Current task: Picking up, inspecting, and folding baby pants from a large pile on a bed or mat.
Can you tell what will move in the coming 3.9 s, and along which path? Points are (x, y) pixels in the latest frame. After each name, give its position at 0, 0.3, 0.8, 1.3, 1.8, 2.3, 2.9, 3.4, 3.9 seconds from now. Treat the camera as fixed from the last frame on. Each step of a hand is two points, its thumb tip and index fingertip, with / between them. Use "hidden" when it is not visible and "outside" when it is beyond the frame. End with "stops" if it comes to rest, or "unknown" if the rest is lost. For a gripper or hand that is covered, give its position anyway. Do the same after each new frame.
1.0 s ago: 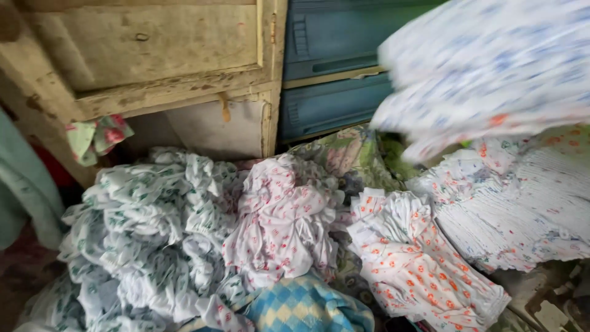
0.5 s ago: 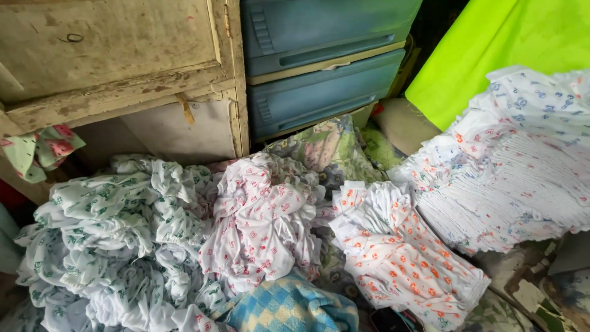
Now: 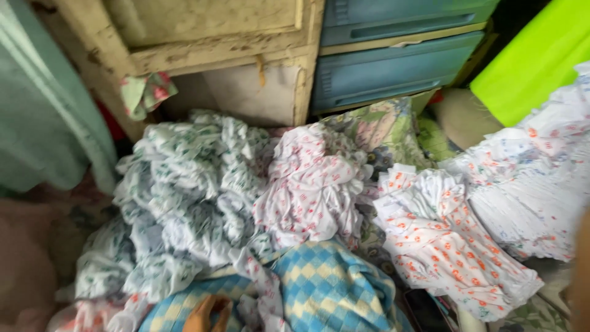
white baby pants with pink print: (265, 290) (263, 304) (272, 281) (257, 307) outside outside outside outside (334, 259)
left hand: (230, 305)/(229, 302) (230, 312)/(231, 309) (249, 324)/(243, 313) outside/(274, 293) (246, 331)/(249, 314) outside (269, 325)/(257, 309) (294, 250)/(307, 232) (307, 287)/(311, 286)

